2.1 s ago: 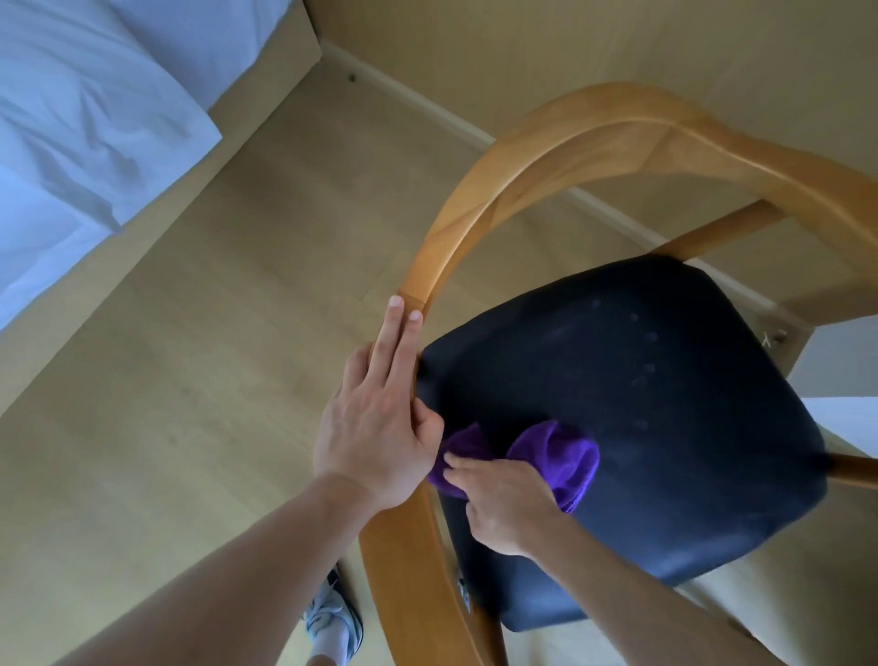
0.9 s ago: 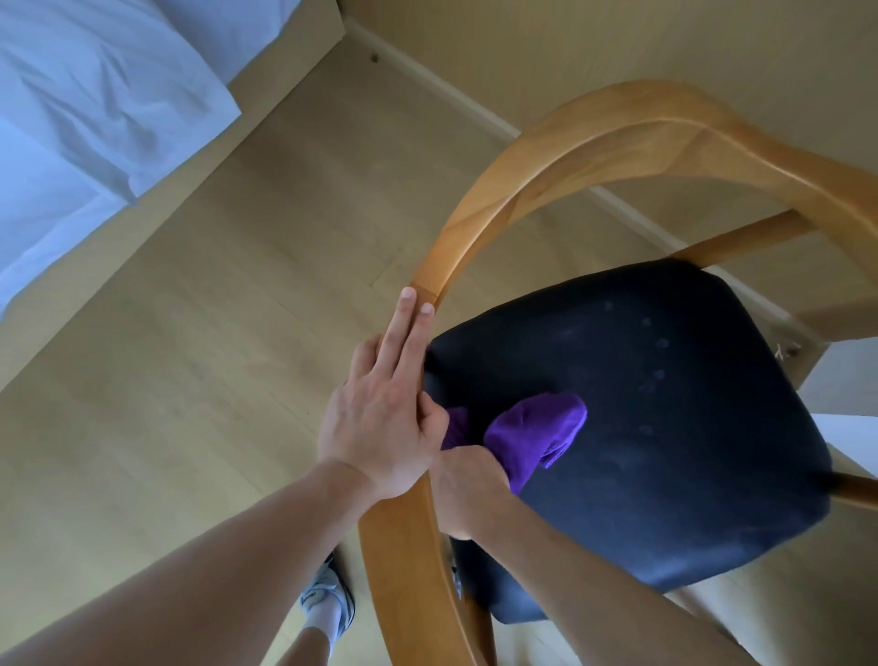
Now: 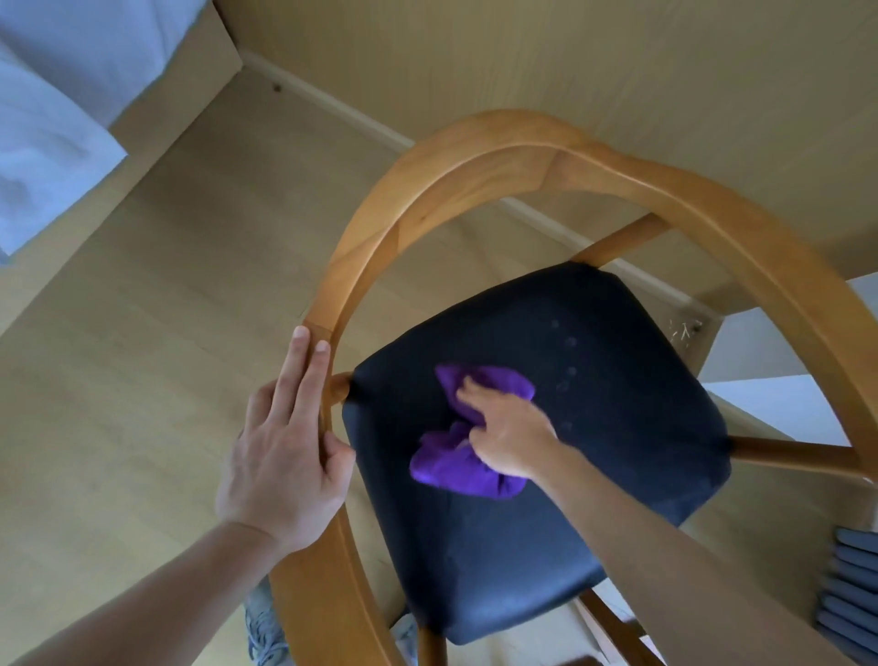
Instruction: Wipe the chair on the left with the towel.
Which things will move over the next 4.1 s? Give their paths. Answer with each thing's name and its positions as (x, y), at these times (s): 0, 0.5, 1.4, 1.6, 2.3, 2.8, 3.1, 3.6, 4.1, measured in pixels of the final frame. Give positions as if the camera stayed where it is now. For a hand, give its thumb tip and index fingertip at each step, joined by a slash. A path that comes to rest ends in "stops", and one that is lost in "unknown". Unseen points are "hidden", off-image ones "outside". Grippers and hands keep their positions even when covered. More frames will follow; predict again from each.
purple towel: (461, 442) (579, 415) (568, 469) (533, 496) (550, 505) (583, 623) (645, 565) outside (687, 517)
left hand: (338, 431)/(325, 340) (333, 433)/(322, 344) (338, 443)/(345, 376) (341, 455)/(360, 422) (343, 449)/(345, 471) (351, 452)/(350, 476) (343, 452)/(350, 470) (324, 440)/(346, 452) (318, 434)/(339, 447)
right hand: (476, 428)/(457, 384) (561, 352)/(568, 304) (566, 429)/(580, 406) (460, 512)/(472, 456) (554, 466)/(590, 446) (615, 620)/(604, 570) (663, 557)/(680, 526) (591, 623)/(570, 571) (635, 524)/(656, 485)

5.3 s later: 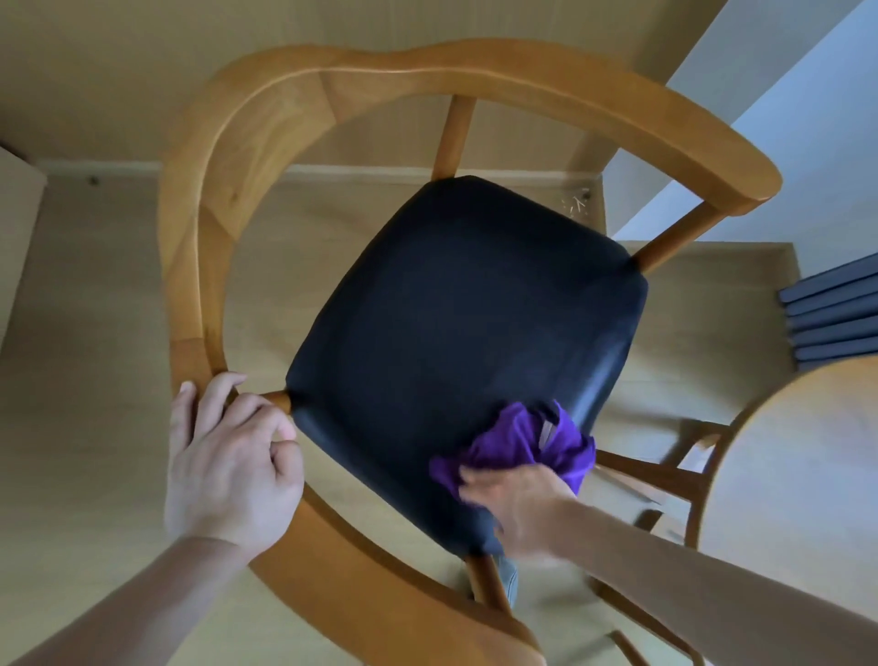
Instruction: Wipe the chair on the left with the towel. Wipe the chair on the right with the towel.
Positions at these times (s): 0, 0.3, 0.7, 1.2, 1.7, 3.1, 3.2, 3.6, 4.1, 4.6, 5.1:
purple towel: (521, 442) (563, 461) (550, 494) (582, 592) (562, 657) hidden outside outside outside outside outside
right hand: (491, 516)/(457, 479) (589, 478)/(552, 441) (514, 556)/(478, 490) (587, 565)/(568, 511) (575, 623)/(536, 564) unknown

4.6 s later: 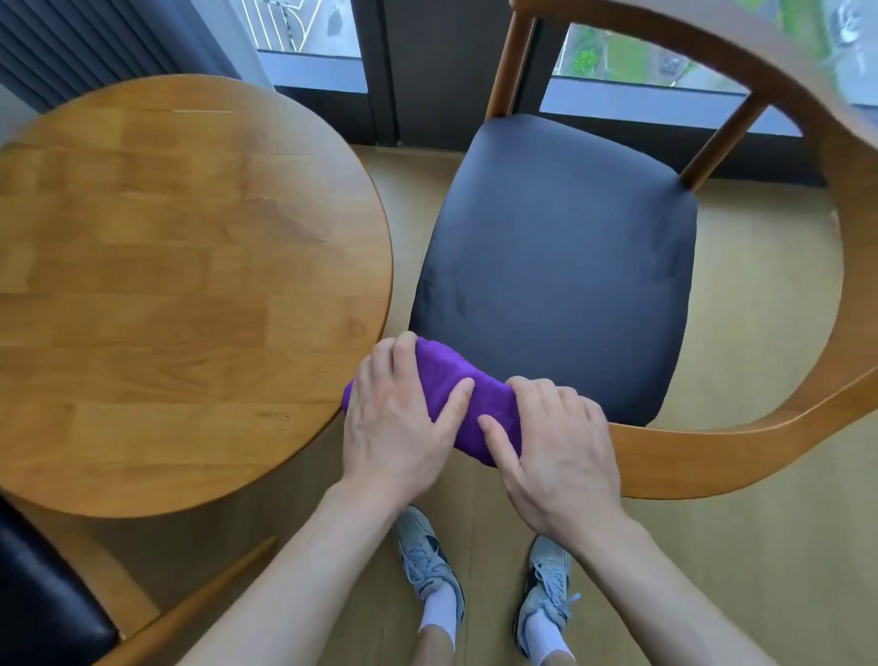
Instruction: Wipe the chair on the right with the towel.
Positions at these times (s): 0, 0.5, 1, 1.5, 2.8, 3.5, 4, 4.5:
purple towel: (447, 393) (472, 412) (638, 440) (698, 436) outside outside outside outside
left hand: (464, 379)/(417, 343) (451, 352)/(433, 361) (649, 455)/(611, 399) (694, 436)/(645, 439) outside outside outside/(863, 158) outside
right hand: (490, 413)/(510, 405) (494, 384)/(516, 409) (740, 407)/(736, 395) (737, 411)/(738, 426) outside outside outside outside

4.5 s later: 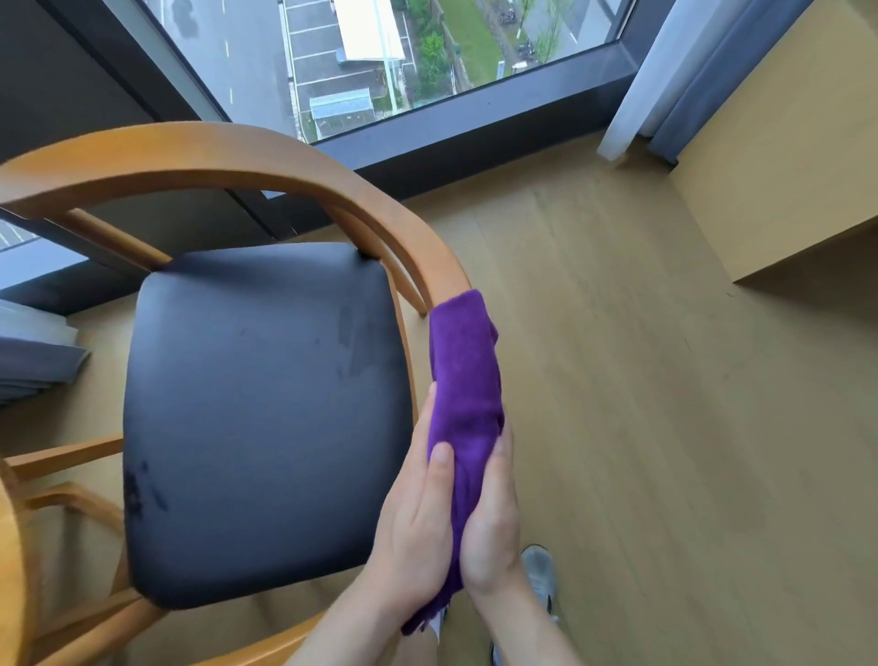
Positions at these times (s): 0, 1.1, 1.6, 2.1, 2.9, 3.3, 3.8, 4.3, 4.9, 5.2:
purple towel: (466, 423) (376, 203) (261, 159) (180, 162) (119, 180) (163, 158) (224, 148) (236, 186) (237, 402) (254, 433)
left hand: (440, 437)/(441, 384) (326, 184)/(295, 169) (202, 158)/(148, 168) (106, 169)/(51, 194) outside/(16, 188) (99, 156)/(59, 193) (194, 138)/(235, 181) (218, 215)/(221, 233) (205, 460)/(132, 524) (178, 513)/(101, 523)
right hand: (493, 436)/(476, 391) (320, 168)/(290, 148) (198, 145)/(181, 141) (88, 155)/(87, 162) (23, 158)/(41, 179) (102, 132)/(100, 145) (210, 122)/(219, 144) (219, 159)/(196, 131) (194, 383)/(165, 370) (257, 434)/(200, 441)

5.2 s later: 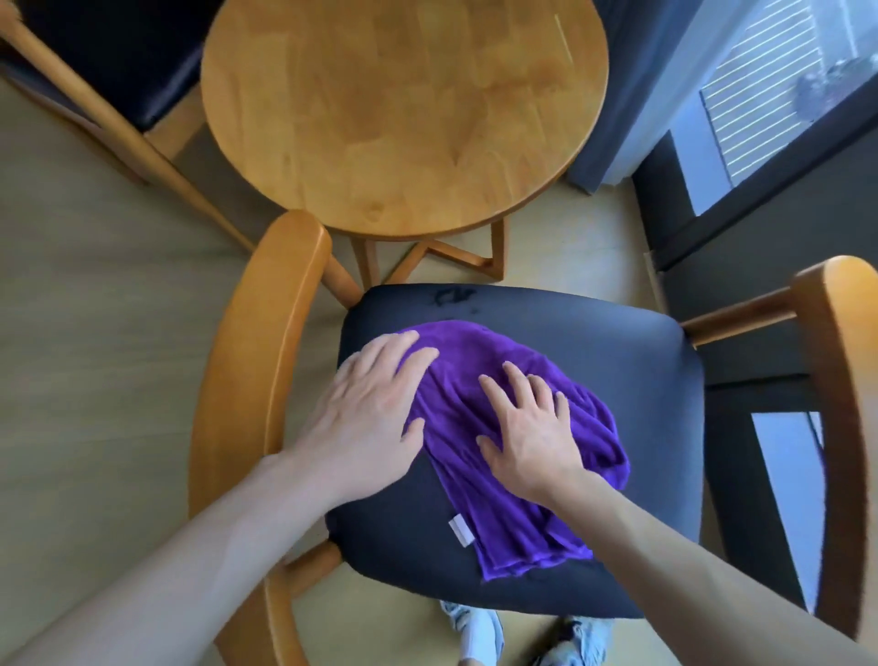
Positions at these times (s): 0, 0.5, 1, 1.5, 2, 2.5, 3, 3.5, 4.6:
purple towel: (480, 433) (487, 445) (449, 380) (443, 374) (439, 367) (446, 383) (430, 391) (433, 381) (435, 381)
left hand: (421, 412)/(432, 341) (300, 419)/(327, 382) (291, 411)/(305, 402) (295, 411)/(310, 403) (299, 415)/(311, 405) (301, 416)/(309, 406) (299, 413)/(309, 403) stops
right hand: (479, 437)/(486, 374) (462, 386)/(462, 373) (382, 370)/(380, 327) (386, 351)/(380, 320) (380, 322)/(391, 297) (372, 382)/(344, 348) (379, 349)/(357, 323) (411, 333)/(387, 293) (437, 355)/(421, 313)

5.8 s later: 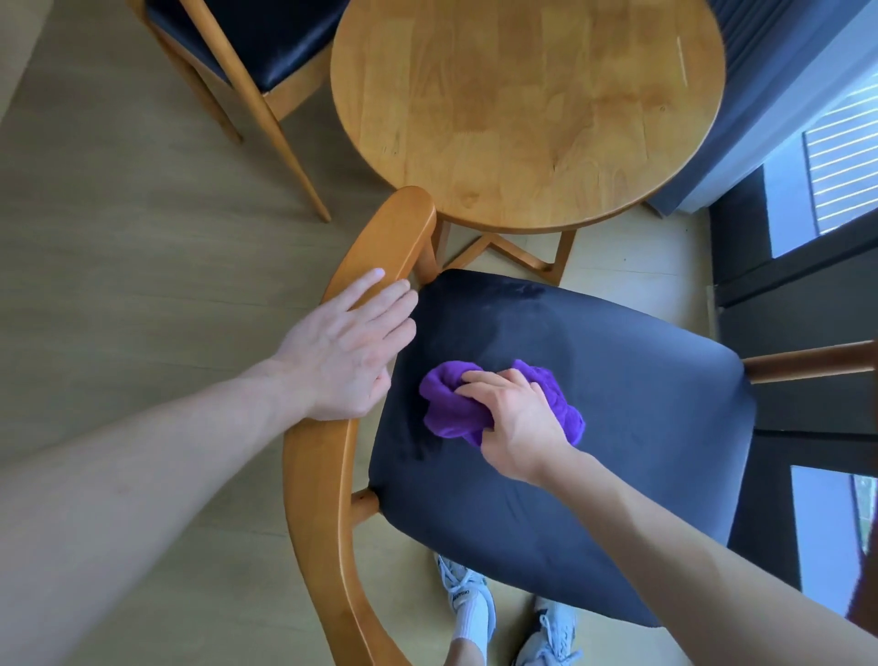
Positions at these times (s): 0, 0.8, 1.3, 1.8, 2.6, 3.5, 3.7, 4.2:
purple towel: (487, 401) (482, 438) (478, 429) (472, 420) (474, 416) (493, 370) (471, 376) (484, 523)
left hand: (380, 358)/(389, 328) (351, 449)/(353, 358) stops
right hand: (481, 427)/(454, 402) (413, 510)/(385, 491) (393, 491)/(364, 462) (386, 471)/(363, 444) (452, 373)/(432, 341) (494, 324)/(480, 290) (463, 363)/(463, 325) (469, 538)/(456, 529)

